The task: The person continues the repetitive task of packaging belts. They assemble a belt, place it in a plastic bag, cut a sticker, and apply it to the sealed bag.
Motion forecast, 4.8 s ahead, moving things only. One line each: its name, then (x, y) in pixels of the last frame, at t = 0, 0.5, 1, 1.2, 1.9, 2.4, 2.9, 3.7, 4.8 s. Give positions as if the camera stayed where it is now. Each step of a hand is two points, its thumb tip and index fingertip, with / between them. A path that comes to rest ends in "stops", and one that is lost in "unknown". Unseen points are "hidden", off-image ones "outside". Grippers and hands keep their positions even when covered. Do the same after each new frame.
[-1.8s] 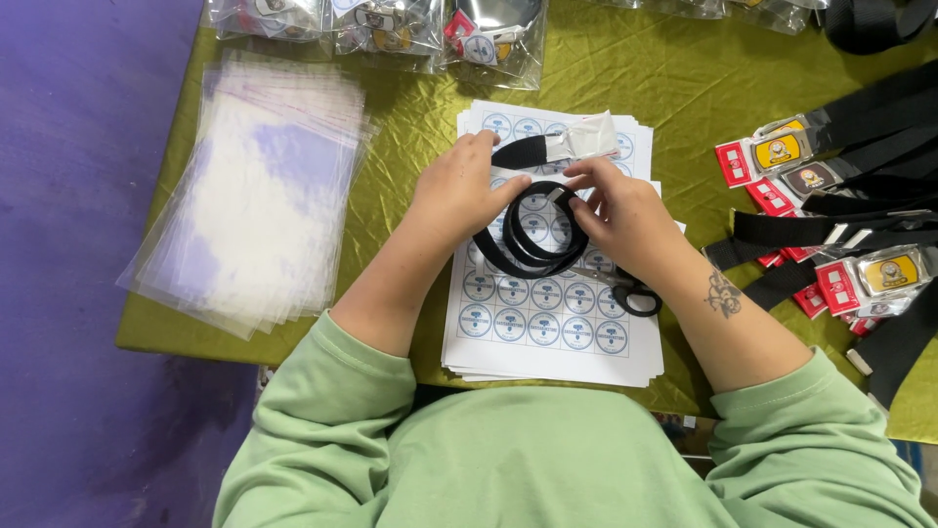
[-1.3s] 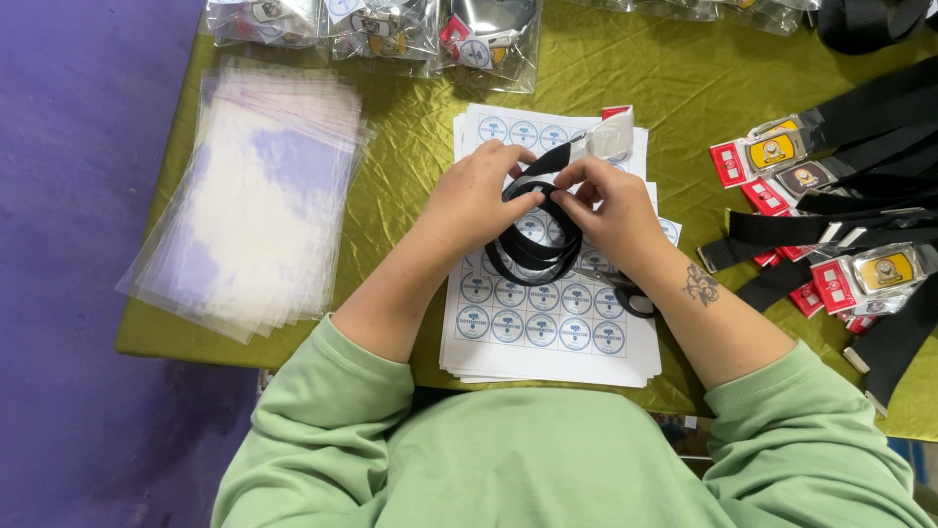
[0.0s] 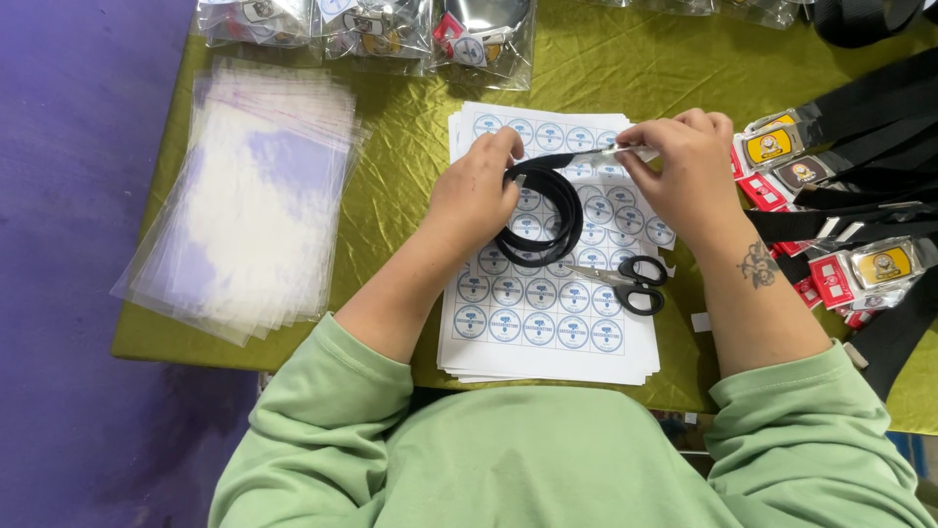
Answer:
black belt with red-tagged buckle: (539, 210) (527, 192) (535, 178) (580, 150) (577, 155) (569, 162) (579, 164) (583, 177) (578, 164)
left hand: (506, 185)/(518, 159) (482, 174)/(498, 147) (514, 153)/(523, 133) (552, 165)/(535, 146) (497, 152)/(505, 146) (484, 159)/(496, 129) (524, 190)/(536, 173) (527, 202)/(546, 166) (509, 166)/(500, 140)
right hand: (627, 154)/(625, 143) (578, 194)/(576, 176) (563, 219)/(556, 198) (572, 196)/(578, 179) (603, 199)/(586, 182) (597, 198)/(600, 187) (597, 181)/(612, 134) (611, 162)/(610, 138) (589, 207)/(593, 156)

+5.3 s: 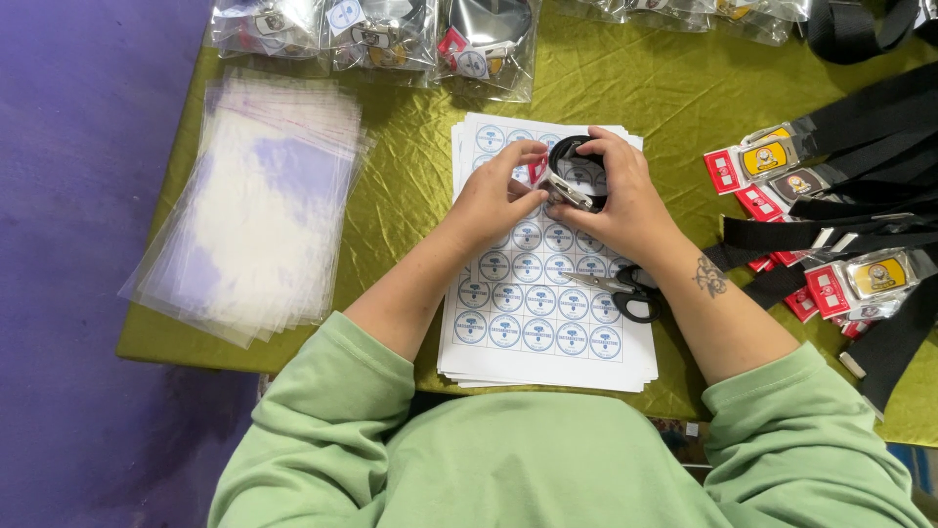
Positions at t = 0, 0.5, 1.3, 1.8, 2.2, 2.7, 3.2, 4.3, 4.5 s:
black belt with red-tagged buckle: (576, 175) (570, 172) (566, 174) (592, 151) (578, 173) (565, 185) (588, 168) (557, 194) (546, 196)
clear plastic bag: hidden (258, 202) (299, 200) (438, 193) stops
left hand: (544, 195)/(545, 148) (350, 120)/(297, 76) (367, 138)/(329, 87) (554, 229)/(549, 161) (547, 172)/(550, 165) (520, 156)/(536, 140) (543, 179)/(527, 145) (533, 166)/(586, 173) (505, 162)/(575, 163)
right hand: (554, 216)/(581, 155) (562, 203)/(573, 148) (558, 206)/(570, 165) (576, 175)/(596, 145) (560, 208)/(579, 157) (551, 220)/(565, 176) (586, 167)/(591, 153) (534, 229)/(573, 179) (519, 242)/(556, 172)

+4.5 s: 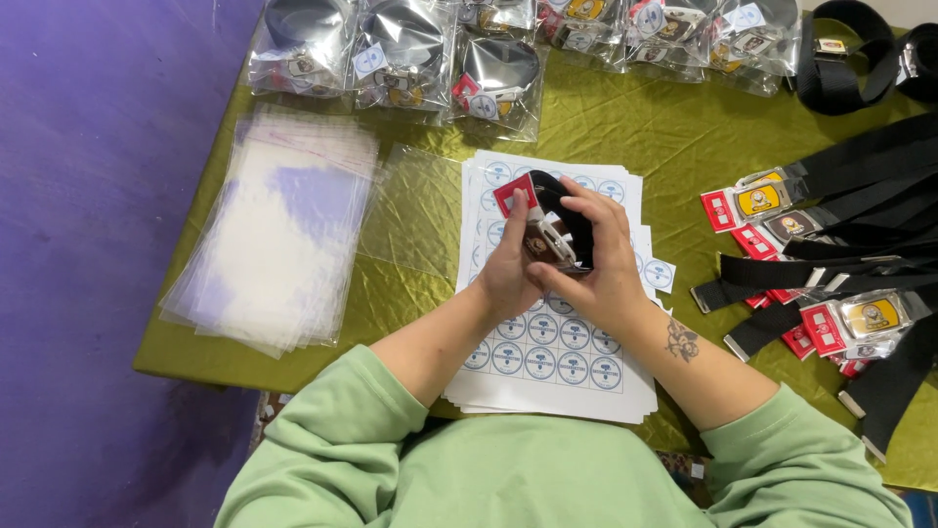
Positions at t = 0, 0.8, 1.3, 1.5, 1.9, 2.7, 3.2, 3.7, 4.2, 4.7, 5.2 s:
black belt with red-tagged buckle: (554, 223) (562, 189) (571, 204) (612, 171) (646, 159) (637, 162) (637, 160) (670, 142) (665, 137) (563, 208) (578, 198)
clear plastic bag: (454, 219) (454, 219) (454, 219) (454, 219) (454, 219) (466, 216) (470, 216) (614, 136) (539, 115) (547, 108) (520, 107)
left hand: (516, 190)/(581, 193) (529, 174)/(540, 166) (564, 207)/(538, 171) (575, 226)/(543, 176) (549, 259)/(546, 246) (501, 220)/(517, 204) (517, 247)/(517, 226) (567, 230)/(591, 243) (522, 194)/(525, 161) (527, 197)/(530, 153) (506, 185)/(534, 139)
right hand: (528, 265)/(564, 201) (576, 226)/(581, 190) (586, 224)/(595, 165) (615, 185)/(628, 150) (651, 160)/(653, 144) (644, 165)/(648, 143) (643, 164)/(648, 143) (679, 155)/(678, 134) (682, 153)/(664, 142) (582, 227)/(579, 183) (584, 203)/(589, 176)

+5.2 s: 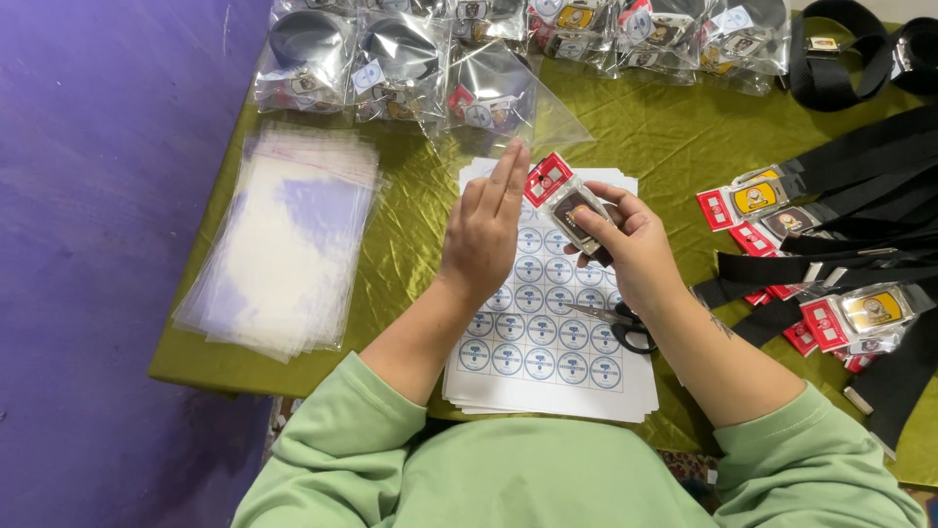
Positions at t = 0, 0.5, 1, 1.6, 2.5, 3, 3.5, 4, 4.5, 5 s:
black belt with red-tagged buckle: (573, 210) (585, 208) (611, 180) (566, 207) (532, 191) (555, 185) (551, 194) (566, 186) (551, 195) (571, 201)
clear plastic bag: (510, 125) (553, 141) (578, 146) (516, 177) (505, 165) (528, 161) (533, 167) (553, 171) (565, 196) (594, 228)
left hand: (502, 199)/(526, 154) (554, 230)/(589, 195) (568, 263)/(460, 173) (531, 202)/(536, 179) (510, 186)/(520, 183) (558, 209)/(540, 180) (526, 201)/(537, 177) (581, 243)/(582, 205) (527, 209)/(536, 172) (566, 236)/(572, 188)
right hand: (579, 215)/(584, 188) (595, 206)/(607, 191) (633, 190)/(626, 174) (559, 242)/(646, 159) (564, 243)/(551, 216) (579, 237)/(564, 223) (553, 259)/(553, 232) (565, 249)/(569, 232) (553, 260)/(555, 227) (561, 256)/(567, 229)

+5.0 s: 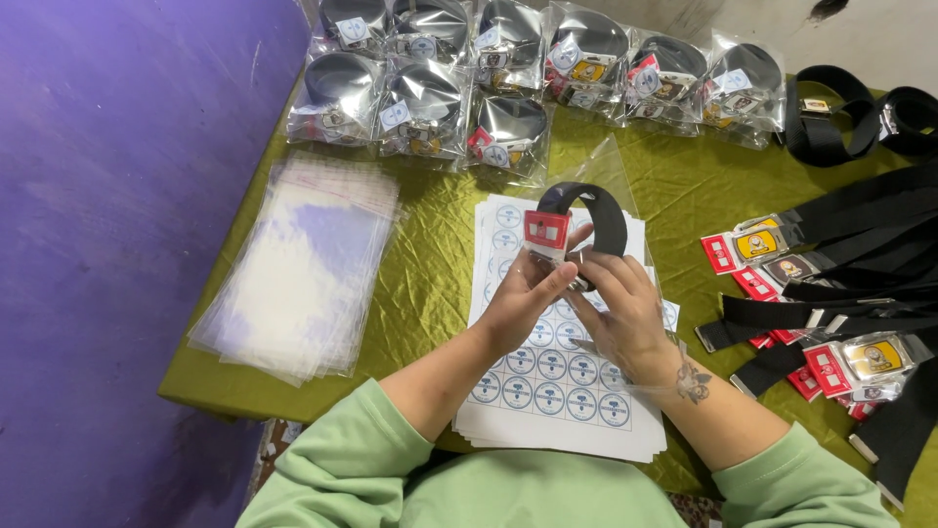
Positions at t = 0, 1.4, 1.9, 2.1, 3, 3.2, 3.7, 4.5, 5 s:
black belt with red-tagged buckle: (577, 235) (556, 232) (557, 233) (568, 237) (559, 237) (559, 233) (561, 227) (562, 221) (568, 219)
clear plastic bag: (598, 261) (585, 249) (590, 253) (597, 261) (584, 248) (580, 244) (586, 245) (597, 247) (602, 247)
left hand: (573, 267)/(578, 223) (547, 246)/(555, 213) (554, 253)/(561, 220) (566, 266)/(576, 240) (553, 248)/(551, 221) (549, 243)/(547, 216) (552, 249)/(554, 218) (568, 261)/(562, 214) (536, 239)/(560, 217)
right hand: (566, 286)/(572, 261) (557, 289)/(559, 247) (555, 293)/(566, 250) (564, 286)/(574, 265) (558, 286)/(558, 267) (563, 281)/(559, 266) (569, 272)/(561, 259) (569, 274)/(571, 254) (570, 272)/(578, 251)

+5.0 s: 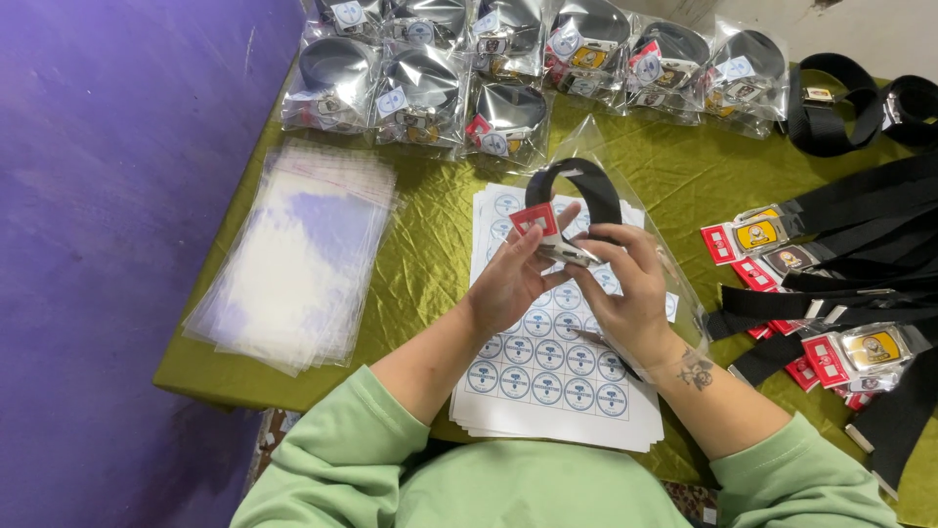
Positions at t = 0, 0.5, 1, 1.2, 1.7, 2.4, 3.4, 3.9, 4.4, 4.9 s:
black belt with red-tagged buckle: (569, 210) (539, 207) (490, 190) (486, 190) (526, 199) (536, 212) (543, 208) stops
clear plastic bag: (602, 238) (580, 236) (541, 201) (532, 200) (578, 199) (583, 201) (592, 200) stops
strip of three round stickers: hidden hidden hidden hidden (628, 295) (628, 295) (628, 266) (608, 276) (556, 221) (559, 221)
left hand: (535, 230)/(560, 207) (526, 219)/(531, 190) (475, 194)/(492, 194) (464, 189)/(487, 196) (468, 195)/(456, 188) (518, 222)/(524, 204) (563, 263)/(556, 224) (592, 293)/(590, 272) (544, 234)/(540, 226) (546, 234)/(542, 225)
right hand: (569, 263)/(578, 242) (573, 264)/(594, 216) (661, 242)/(599, 215) (598, 238)/(589, 225) (651, 203)/(646, 194) (632, 311)/(633, 272) (644, 263)/(633, 256) (625, 271)/(617, 253) (660, 307)/(657, 306) (654, 376)/(658, 356)

